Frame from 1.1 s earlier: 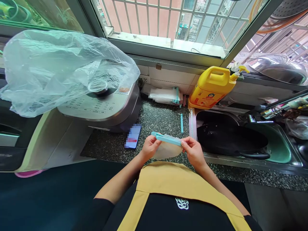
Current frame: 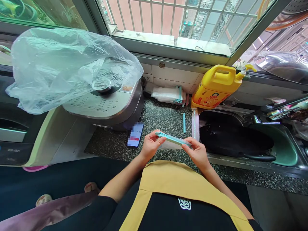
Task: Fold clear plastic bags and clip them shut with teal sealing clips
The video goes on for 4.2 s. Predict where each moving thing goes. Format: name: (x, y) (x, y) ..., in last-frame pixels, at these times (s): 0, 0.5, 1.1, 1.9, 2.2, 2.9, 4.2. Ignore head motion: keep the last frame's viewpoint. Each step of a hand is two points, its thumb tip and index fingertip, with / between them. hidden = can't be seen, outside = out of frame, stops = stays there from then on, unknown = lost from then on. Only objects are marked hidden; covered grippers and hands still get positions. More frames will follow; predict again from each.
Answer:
folded clear plastic bag: (170, 145) (170, 148) (171, 144) (176, 136) (177, 136) (177, 129) (173, 106)
teal sealing clip: (173, 139) (174, 139) (172, 137) (181, 123) (175, 121) (170, 107) (194, 96)
left hand: (166, 137)/(164, 139) (166, 136)/(164, 140) (170, 141)/(169, 134) (170, 144)/(170, 141) (179, 128)/(179, 122) (171, 107)/(170, 106) (153, 104)/(152, 105)
right hand: (182, 144)/(182, 145) (181, 144)/(182, 146) (181, 143)/(180, 143) (190, 129)/(190, 129) (185, 127)/(186, 127) (179, 142)/(178, 150) (191, 108)/(193, 110)

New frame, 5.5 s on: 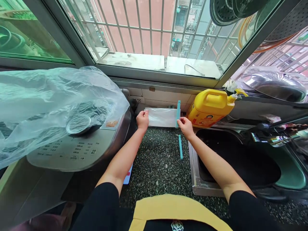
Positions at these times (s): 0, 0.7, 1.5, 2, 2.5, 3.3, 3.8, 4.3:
folded clear plastic bag: (162, 117) (160, 116) (155, 116) (154, 119) stops
teal sealing clip: (179, 114) (171, 114) hidden hidden hidden hidden (169, 121) (169, 121)
large translucent plastic bag: (55, 109) (55, 109) (55, 109) (60, 103) (60, 96) (52, 111) (36, 99) (54, 96)
left hand: (147, 111)/(147, 116) (159, 122)/(159, 117) (156, 125)/(157, 119) (37, 137)/(40, 131) (58, 123)/(62, 122) (70, 125)/(76, 125) (57, 93)/(60, 92) (87, 78)/(90, 77)
right hand: (176, 119)/(177, 121) (170, 116)/(171, 117) (163, 110)/(163, 111) (70, 124)/(68, 109) (73, 80)/(52, 66) (90, 104)/(68, 81) (58, 67)/(56, 66) (89, 61)/(86, 63)

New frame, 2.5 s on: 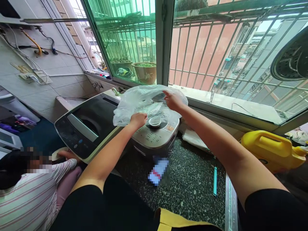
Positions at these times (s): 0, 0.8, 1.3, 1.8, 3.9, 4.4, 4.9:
large translucent plastic bag: (148, 104) (144, 110) (141, 103) (149, 104) (148, 110) (149, 109) (151, 108)
left hand: (147, 117)/(147, 117) (152, 120)/(152, 121) (150, 102)/(150, 102) (166, 98)/(167, 98) (155, 121)/(157, 117) unknown
right hand: (167, 99)/(161, 91) (167, 113)/(164, 99) (170, 93)/(167, 93) (179, 93)/(176, 93) unknown

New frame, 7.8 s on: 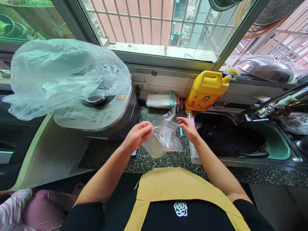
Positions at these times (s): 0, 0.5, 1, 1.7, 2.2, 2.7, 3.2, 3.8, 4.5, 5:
clear plastic zip bag: (163, 136) (159, 138) (156, 147) (167, 140) (176, 135) (180, 139) (186, 135) (178, 132) (188, 130) (180, 132)
left hand: (154, 126)/(151, 132) (145, 125)/(143, 132) (153, 134)/(151, 140) (154, 132)/(152, 137) (156, 134)/(154, 137) (151, 137)/(152, 138) (158, 140)/(158, 143) (157, 135)/(153, 138) (178, 123)/(177, 125) (173, 113)/(172, 114)
right hand: (180, 124)/(178, 121) (181, 132)/(183, 135) (171, 126)/(168, 127) (184, 122)/(186, 124) (200, 115)/(201, 117) (197, 122)/(198, 124) (204, 114)/(205, 117) (201, 114)/(203, 116) (203, 127)/(203, 130) (181, 144)/(177, 146)

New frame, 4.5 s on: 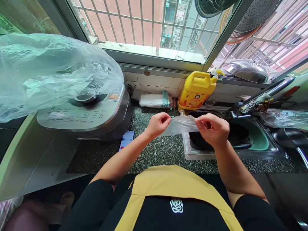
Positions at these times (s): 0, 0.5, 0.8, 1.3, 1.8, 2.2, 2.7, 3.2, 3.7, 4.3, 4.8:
clear plastic zip bag: (180, 126) (173, 128) (173, 123) (171, 125) (171, 125) (165, 128) (163, 135) (153, 128) (152, 140) (162, 146) (166, 151)
left hand: (172, 120)/(171, 122) (166, 110)/(165, 112) (153, 127)/(153, 125) (155, 136)/(154, 137) (159, 134)/(157, 140) (165, 134)/(160, 141) (161, 130)/(162, 141) (151, 127)/(148, 133) (138, 135)/(132, 146) (156, 169)/(140, 168) (149, 162)/(142, 165)
right hand: (194, 122)/(194, 124) (175, 140)/(171, 142) (187, 121)/(188, 123) (189, 119)/(190, 121) (188, 122)/(188, 124) (173, 139)/(169, 140) (170, 140)/(166, 140) (175, 144)/(181, 135) (172, 136)/(167, 140) (175, 135)/(171, 134) (175, 142)/(176, 145)

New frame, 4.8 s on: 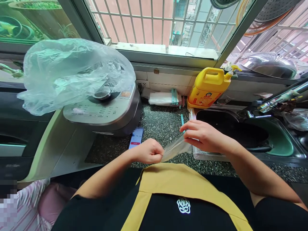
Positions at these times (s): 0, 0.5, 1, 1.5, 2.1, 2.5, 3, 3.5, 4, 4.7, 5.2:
clear plastic zip bag: (175, 148) (172, 146) (176, 137) (175, 134) (173, 136) (174, 139) (169, 142) (174, 139) (180, 136) (180, 129) (179, 128)
left hand: (158, 158)/(152, 159) (160, 144)/(158, 145) (169, 132)/(167, 137) (167, 133)/(164, 139) (167, 136)/(165, 141) (172, 139)/(168, 144) (170, 133)/(168, 139) (172, 133)/(169, 138) (149, 136)/(152, 130) (165, 130)/(163, 128) (163, 121)/(162, 123)
right hand: (185, 140)/(186, 143) (180, 134)/(173, 125) (191, 129)/(190, 125) (186, 131)/(186, 135) (181, 134)/(181, 133) (180, 135)/(179, 131) (174, 139)/(174, 136) (180, 138)/(180, 133) (188, 129)/(190, 133) (198, 120)/(199, 124) (196, 118)/(197, 121)

